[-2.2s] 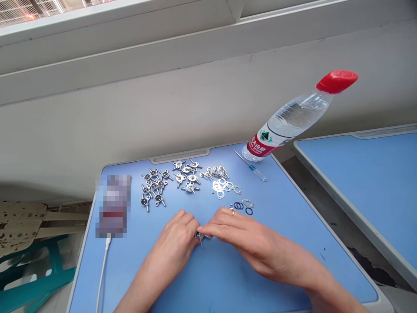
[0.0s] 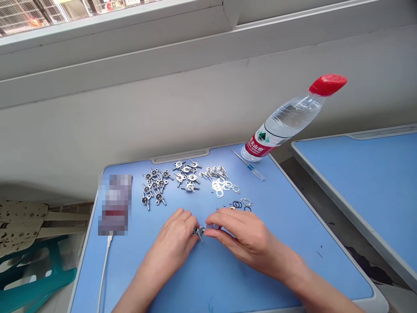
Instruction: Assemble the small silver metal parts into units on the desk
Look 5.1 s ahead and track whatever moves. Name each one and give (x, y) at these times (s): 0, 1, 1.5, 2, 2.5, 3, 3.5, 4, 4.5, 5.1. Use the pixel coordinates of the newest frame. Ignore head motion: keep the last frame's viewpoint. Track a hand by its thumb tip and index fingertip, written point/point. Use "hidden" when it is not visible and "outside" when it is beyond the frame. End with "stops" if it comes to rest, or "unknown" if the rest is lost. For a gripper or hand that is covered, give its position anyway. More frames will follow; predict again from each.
small clear-handled screwdriver: (208, 227) (215, 204) (226, 207) (240, 210) (240, 195) hidden hidden hidden hidden hidden
left hand: (194, 231)/(196, 239) (189, 232)/(192, 224) (196, 235)/(202, 222) (196, 233)/(194, 229) (195, 232)/(194, 228) (196, 232)/(206, 223) (195, 233)/(197, 231) (193, 232)/(196, 232) (191, 230)/(194, 230) (190, 229)/(193, 229)
right hand: (210, 229)/(208, 233) (218, 202)/(211, 202) (230, 205)/(221, 205) (237, 204)/(229, 206) (239, 198)/(228, 199) (233, 203)/(218, 203) (231, 210)/(218, 213) (238, 213)/(222, 218) (242, 200)/(242, 212) (231, 202)/(230, 211)

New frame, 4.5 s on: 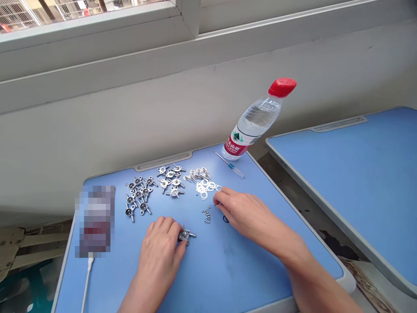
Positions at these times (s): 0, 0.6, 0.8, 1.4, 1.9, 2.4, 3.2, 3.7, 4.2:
right hand: (223, 201)/(224, 214) (214, 203)/(215, 213) (212, 203)/(212, 213) (198, 225)/(194, 236) (201, 228)/(195, 241) (196, 223)/(189, 231) (196, 231)/(185, 237) (191, 233)/(176, 237) (196, 231)/(171, 224)

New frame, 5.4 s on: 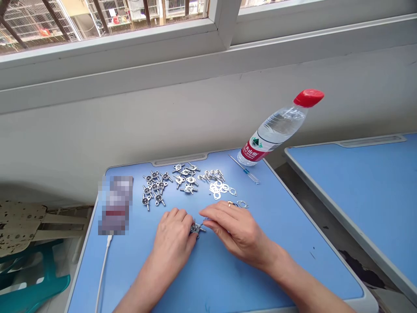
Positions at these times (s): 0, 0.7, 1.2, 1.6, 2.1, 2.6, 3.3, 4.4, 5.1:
left hand: (191, 229)/(191, 231) (191, 228)/(191, 227) (191, 225)/(191, 223) (185, 226)/(191, 225) (186, 228)/(190, 227) (193, 230)/(190, 229) (192, 227)/(193, 223) stops
right hand: (210, 219)/(198, 217) (208, 222)/(195, 218) (208, 213)/(201, 213) (209, 217)/(197, 215) (207, 219)/(194, 218) (207, 222)/(191, 218) (207, 216)/(194, 211) (206, 211)/(198, 206) (204, 223)/(192, 220)

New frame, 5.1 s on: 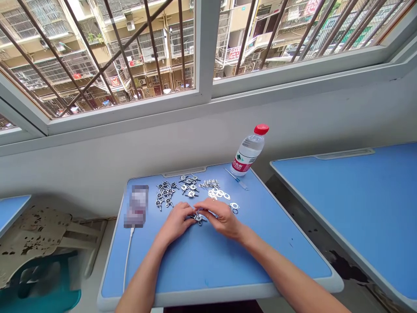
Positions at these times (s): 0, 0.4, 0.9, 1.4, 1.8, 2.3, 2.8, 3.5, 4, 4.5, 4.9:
left hand: (196, 219)/(198, 219) (196, 221)/(198, 220) (198, 220)/(199, 219) (203, 224)/(202, 222) (202, 221)/(200, 222) (201, 222)/(200, 220) (199, 222)/(200, 219) (199, 221)/(198, 220) (200, 219)/(198, 220) (197, 219)/(197, 220) (195, 219)/(199, 219)
right hand: (201, 210)/(192, 207) (201, 211)/(192, 209) (201, 213)/(190, 212) (200, 209)/(194, 210) (197, 211)/(192, 212) (200, 208)/(196, 211) (201, 211)/(191, 207) (200, 212)/(191, 212) (197, 212)/(200, 215) (202, 210)/(190, 205) (201, 210)/(190, 208)

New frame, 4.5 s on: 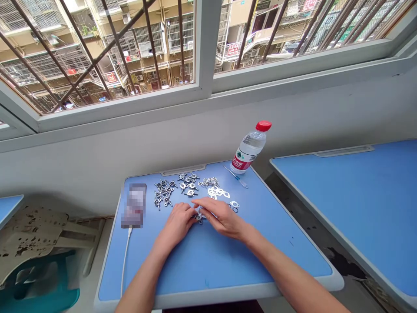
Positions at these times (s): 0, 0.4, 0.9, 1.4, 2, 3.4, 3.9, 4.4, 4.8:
right hand: (202, 210)/(190, 204) (201, 210)/(190, 207) (200, 208)/(195, 213) (200, 209)/(193, 208) (200, 210)/(196, 215) (203, 205)/(199, 208) (202, 205)/(197, 209) (203, 205)/(196, 201) (205, 201)/(203, 206)

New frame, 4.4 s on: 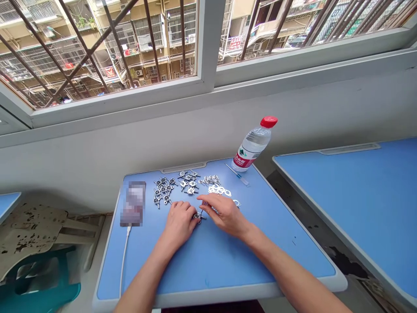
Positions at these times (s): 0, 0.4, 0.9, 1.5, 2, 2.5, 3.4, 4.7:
right hand: (204, 204)/(196, 200) (205, 200)/(203, 205) (205, 202)/(198, 201) (204, 201)/(201, 208) (204, 202)/(198, 202) (203, 202)/(201, 207) (207, 204)/(194, 197) (203, 206)/(200, 207)

